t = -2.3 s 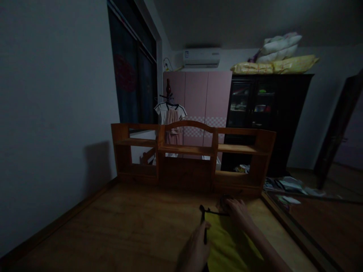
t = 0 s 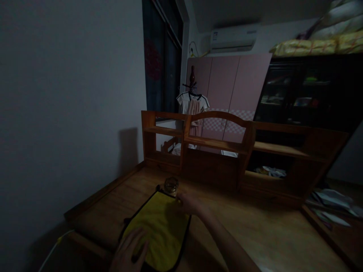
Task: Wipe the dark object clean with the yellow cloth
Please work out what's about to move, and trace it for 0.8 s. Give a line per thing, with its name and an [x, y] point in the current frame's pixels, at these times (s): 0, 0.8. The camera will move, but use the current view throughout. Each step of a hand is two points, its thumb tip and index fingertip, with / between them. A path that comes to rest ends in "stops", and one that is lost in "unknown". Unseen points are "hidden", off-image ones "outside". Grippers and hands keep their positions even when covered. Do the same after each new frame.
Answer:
left hand: [147, 245]/[146, 232] [149, 238]/[148, 224]
right hand: [176, 212]/[177, 201] [176, 193]/[173, 186]

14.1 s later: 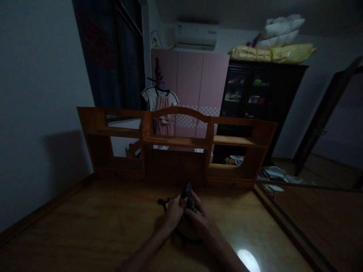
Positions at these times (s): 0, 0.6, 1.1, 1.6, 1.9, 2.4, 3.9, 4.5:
yellow cloth with black trim: [185, 215] [185, 214] [186, 222] [187, 221] [186, 222] [186, 231] [182, 205] [180, 204]
dark round glass ashtray: [191, 204] [188, 207] [189, 209] [197, 205] [195, 206] [190, 212] [196, 208] [194, 214]
left hand: [186, 198]/[187, 196] [188, 203]/[188, 194] [185, 198]/[185, 205] [185, 196]/[189, 200] [186, 198]/[190, 197] [189, 203]/[190, 202] [188, 200]/[191, 195] [186, 207]/[188, 200]
right hand: [190, 211]/[192, 194] [197, 217]/[189, 199] [194, 219]/[191, 198] [197, 212]/[202, 192] [195, 214]/[200, 192] [192, 226]/[190, 199] [193, 218]/[199, 196] [189, 229]/[193, 203]

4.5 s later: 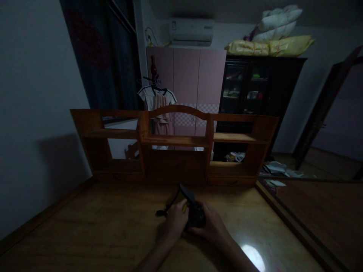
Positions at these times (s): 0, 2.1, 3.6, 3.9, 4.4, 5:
yellow cloth with black trim: [183, 204] [184, 203] hidden [191, 219] [192, 224] [191, 226]
dark round glass ashtray: [197, 215] [196, 218] [204, 209] [200, 213] [198, 216] [195, 217]
right hand: [192, 230]/[196, 204] [193, 234]/[194, 204] [200, 213]/[204, 192] [202, 215]/[197, 197] [199, 220]/[195, 199] [194, 225]/[192, 202]

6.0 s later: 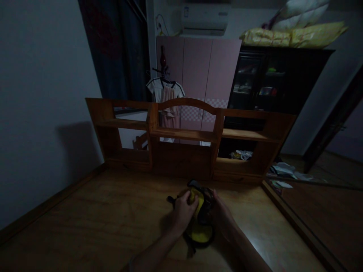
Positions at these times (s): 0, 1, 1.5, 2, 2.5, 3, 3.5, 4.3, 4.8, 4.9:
yellow cloth with black trim: [196, 217] [199, 218] [194, 209] [193, 202] [189, 202] [190, 209] [194, 225] [189, 228] [191, 224] [191, 223]
dark round glass ashtray: hidden hidden [203, 207] [202, 205] [200, 202] [208, 208] stops
left hand: [196, 197]/[196, 198] [199, 202]/[198, 193] [200, 201]/[201, 195] [197, 198]/[198, 195] [194, 201]/[193, 190] [198, 205]/[202, 194] [190, 210]/[197, 204] [191, 206]/[199, 205] [192, 207]/[202, 198] [192, 208]/[202, 196]

